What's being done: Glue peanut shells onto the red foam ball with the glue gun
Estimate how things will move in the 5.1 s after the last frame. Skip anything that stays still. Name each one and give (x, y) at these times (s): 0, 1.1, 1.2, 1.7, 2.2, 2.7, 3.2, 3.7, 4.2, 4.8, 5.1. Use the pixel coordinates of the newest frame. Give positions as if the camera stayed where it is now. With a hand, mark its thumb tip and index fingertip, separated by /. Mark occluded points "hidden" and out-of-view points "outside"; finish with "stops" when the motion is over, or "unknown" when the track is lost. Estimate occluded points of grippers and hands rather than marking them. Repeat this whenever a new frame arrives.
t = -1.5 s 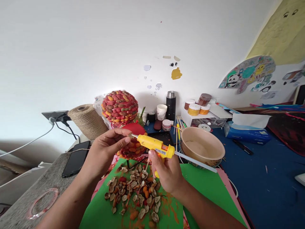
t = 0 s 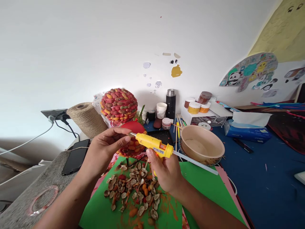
yellow hot glue gun: (153, 143) (153, 143) (153, 143) (153, 143) (153, 143) (152, 143) (149, 146) (159, 137) (160, 137) (164, 133) (159, 139)
olive-green peanut shell: (131, 135) (129, 134) (129, 134) (129, 134) (128, 133) (128, 132) (117, 126) hidden hidden (141, 168) (127, 134)
left hand: (133, 136)/(130, 133) (131, 136)/(128, 132) (131, 136)/(128, 132) (130, 135)/(127, 131) (129, 135)/(126, 131) (129, 134)/(126, 131) (120, 127)/(115, 125) (143, 163)/(145, 160) (147, 172)/(150, 170) (141, 170)/(141, 168) (128, 135)/(126, 133)
right hand: (147, 149)/(146, 162) (147, 148)/(144, 159) (146, 148)/(145, 160) (147, 148)/(145, 160) (145, 148)/(150, 164) (145, 148)/(153, 167) (145, 150)/(142, 162) (163, 136)/(144, 145) (164, 135)/(144, 145) (167, 130)/(150, 142) (160, 140)/(146, 154)

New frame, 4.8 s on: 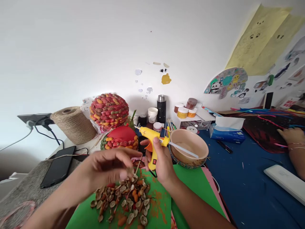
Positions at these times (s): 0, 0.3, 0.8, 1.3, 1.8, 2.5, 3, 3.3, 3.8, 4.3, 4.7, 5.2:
yellow hot glue gun: (153, 137) (149, 143) (146, 145) (144, 146) (144, 147) (144, 147) (143, 147) (143, 148) (143, 148) (144, 147) stops
olive-green peanut shell: (131, 172) (118, 139) (117, 139) (121, 140) (121, 141) (121, 141) (121, 142) (121, 142) (121, 141) (122, 141) (121, 141) (118, 138)
left hand: (130, 174)/(131, 172) (118, 140)/(117, 138) (119, 140)/(116, 137) (121, 141)/(119, 137) (121, 142)/(119, 137) (123, 141)/(119, 139) (122, 142)/(118, 140) (122, 141)/(118, 140) (122, 141)/(119, 140) (122, 142)/(119, 140) (122, 142)/(118, 140) (120, 139)/(117, 133)
right hand: (155, 135)/(140, 146) (149, 144)/(136, 159) (142, 149)/(136, 165) (141, 149)/(140, 168) (141, 149)/(139, 168) (140, 150)/(139, 169) (139, 151)/(139, 171) (139, 151)/(139, 171) (139, 152)/(140, 171) (140, 151)/(140, 169) (141, 149)/(140, 168) (142, 148)/(139, 166)

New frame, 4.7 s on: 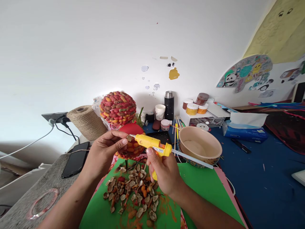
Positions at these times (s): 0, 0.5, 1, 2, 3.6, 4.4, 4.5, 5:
yellow hot glue gun: (152, 143) (153, 143) (152, 144) (150, 145) (157, 139) stops
olive-green peanut shell: (129, 138) (126, 135) (126, 136) (125, 135) hidden (135, 139) (139, 140) (146, 146)
left hand: (130, 139)/(126, 137) (127, 136)/(125, 130) (128, 137)/(124, 134) (127, 136)/(122, 133) unknown
right hand: (148, 146)/(148, 165) (150, 146)/(147, 163) (148, 147)/(145, 164) (145, 149)/(146, 168) (154, 141)/(153, 162) (156, 139)/(150, 155) (155, 138)/(148, 152) (145, 143)/(147, 150)

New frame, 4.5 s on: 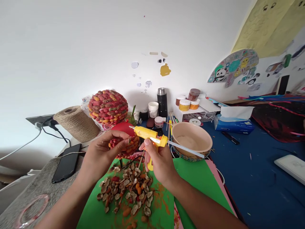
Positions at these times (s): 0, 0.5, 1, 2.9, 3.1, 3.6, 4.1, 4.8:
olive-green peanut shell: (130, 139) (136, 145) (137, 146) hidden (122, 134) hidden hidden hidden
left hand: (130, 139)/(127, 138) (139, 142)/(133, 143) (136, 145)/(133, 142) unknown
right hand: (144, 136)/(140, 150) (135, 142)/(138, 149) (136, 142)/(140, 149) (144, 136)/(145, 148) (143, 137)/(144, 148) (139, 139)/(144, 155) (137, 142)/(142, 154) (134, 144)/(137, 153)

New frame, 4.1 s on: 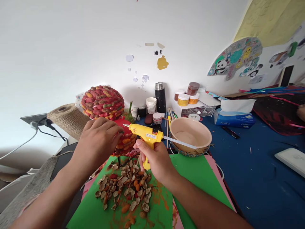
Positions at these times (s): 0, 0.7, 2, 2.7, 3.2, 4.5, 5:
red foam ball partly covered with shells: (120, 136) (120, 136) (120, 136) (120, 136) (120, 136) (115, 141) (115, 143)
left hand: (119, 131)/(121, 134) (119, 133)/(118, 140) (123, 136)/(124, 135) (108, 133)/(105, 133) (79, 145)/(78, 147) (108, 147)/(105, 130) (101, 148)/(107, 131)

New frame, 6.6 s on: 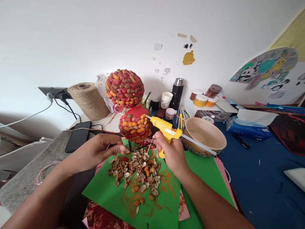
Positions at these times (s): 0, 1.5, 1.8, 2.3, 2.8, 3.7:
yellow hot glue gun: (165, 128) (162, 129) (160, 130) (165, 129) (168, 129) (158, 134)
orange peanut shell: (147, 171) hidden hidden (155, 158) (140, 134) (135, 125)
left hand: (127, 148)/(119, 157) (143, 168)/(150, 171) (144, 167)/(150, 173) (160, 167)/(159, 155) (143, 136)/(142, 132) (137, 126)/(136, 122)
right hand: (153, 131)/(156, 143) (151, 132)/(153, 142) (150, 134)/(152, 143) (152, 132)/(154, 140) (167, 130)/(154, 142) (155, 136)/(146, 148)

